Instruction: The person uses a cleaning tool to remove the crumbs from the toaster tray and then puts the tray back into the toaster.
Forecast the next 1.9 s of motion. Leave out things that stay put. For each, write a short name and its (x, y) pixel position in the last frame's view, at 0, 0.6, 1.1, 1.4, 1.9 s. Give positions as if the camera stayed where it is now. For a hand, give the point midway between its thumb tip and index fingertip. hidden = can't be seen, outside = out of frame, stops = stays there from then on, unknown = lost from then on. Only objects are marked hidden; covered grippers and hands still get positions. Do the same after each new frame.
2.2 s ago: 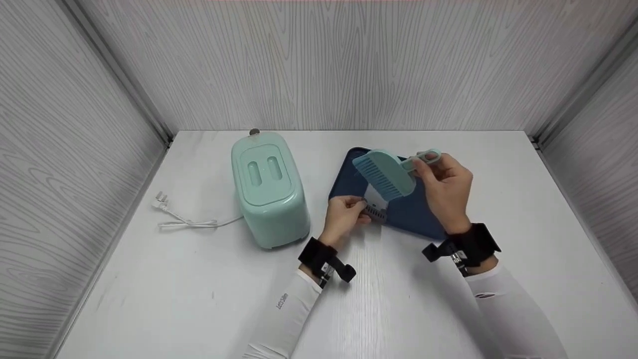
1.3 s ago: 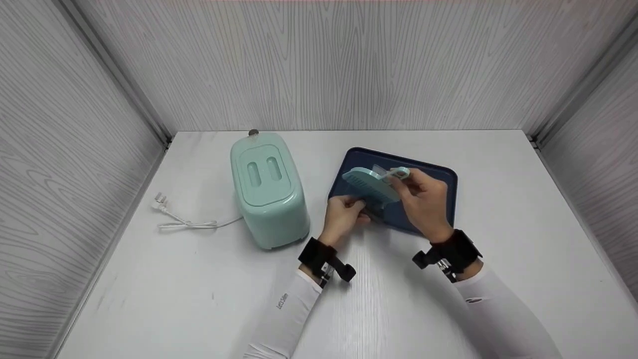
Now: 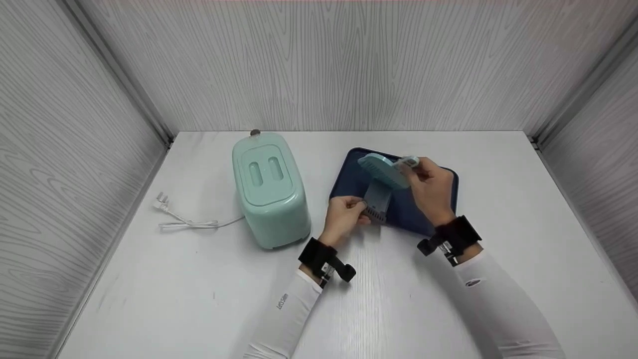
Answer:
teal hand brush: (385, 170) (393, 166) (409, 163) (411, 164) (399, 176)
gray toaster crumb tray: (378, 199) (379, 198) (377, 197) (376, 198) (372, 213)
right hand: (396, 158) (405, 154) (429, 149) (439, 147) (425, 155)

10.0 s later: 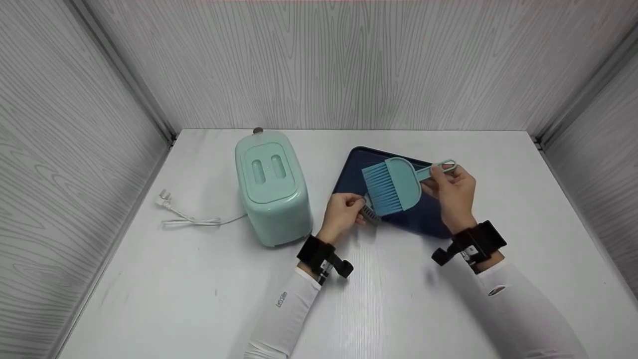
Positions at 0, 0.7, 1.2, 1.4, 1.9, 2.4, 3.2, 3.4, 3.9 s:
teal hand brush: (402, 182) (411, 177) (416, 173) (419, 172) (425, 167) (430, 164) (437, 162) (433, 160) (416, 160)
gray toaster crumb tray: (369, 211) (376, 201) (378, 199) stops
right hand: (428, 163) (437, 159) (442, 155) (445, 154) (450, 152) (457, 150) (464, 148) (462, 147) (445, 145)

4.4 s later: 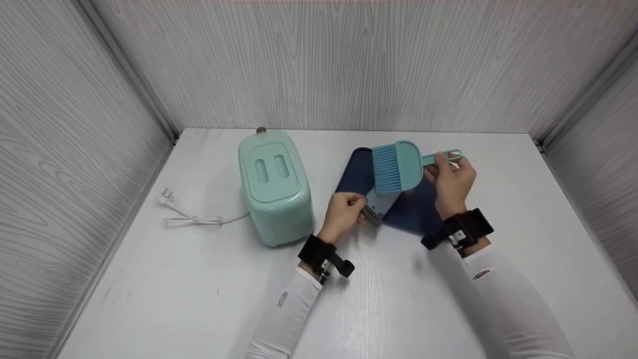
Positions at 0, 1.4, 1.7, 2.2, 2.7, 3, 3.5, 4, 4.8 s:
teal hand brush: (408, 165) (427, 163) (429, 161) (433, 162) (439, 161) (434, 160) (416, 166) (407, 171) (420, 172)
right hand: (434, 151) (453, 150) (454, 149) (458, 149) (465, 149) (463, 149) (444, 151) (434, 154) (443, 153)

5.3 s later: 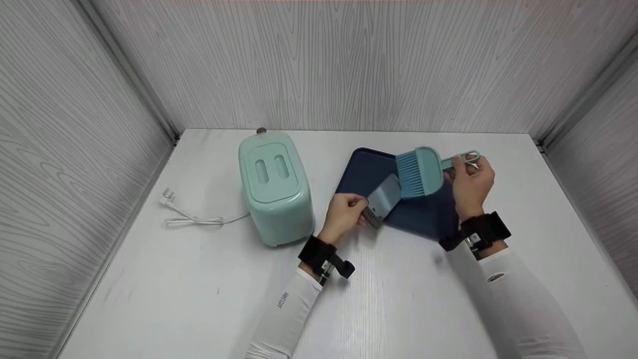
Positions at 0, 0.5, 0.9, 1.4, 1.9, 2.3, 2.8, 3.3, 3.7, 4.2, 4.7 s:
teal hand brush: (429, 171) (432, 166) (435, 164) (433, 159) (422, 156) (422, 159) (421, 165) (427, 165) (427, 162) (417, 164) (405, 174)
gray toaster crumb tray: (384, 199) (386, 200) (386, 200) (386, 201) (389, 202) (387, 201) (387, 201) (387, 201) (386, 202) (385, 203) (379, 213)
right hand: (453, 153) (455, 151) (461, 151) (459, 147) (447, 142) (445, 144) (440, 150) (445, 149) (449, 147) (445, 147) (432, 153)

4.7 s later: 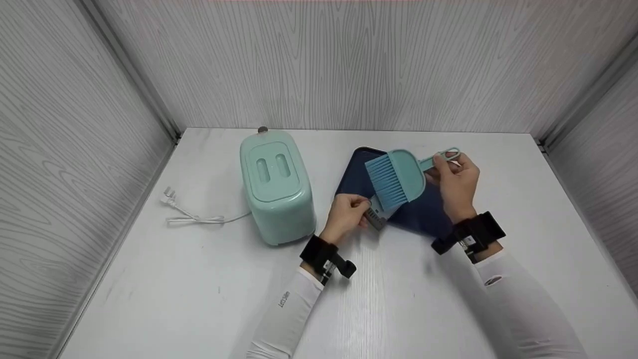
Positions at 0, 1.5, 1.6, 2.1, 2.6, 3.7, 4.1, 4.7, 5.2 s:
teal hand brush: (407, 174) (424, 172) (426, 172) (433, 171) (437, 170) (417, 164) (409, 167) (414, 166) (422, 164)
gray toaster crumb tray: (380, 212) (385, 203) (386, 203) stops
right hand: (433, 152) (447, 152) (449, 152) (455, 151) (461, 151) (443, 146) (434, 147) (439, 148) (446, 147)

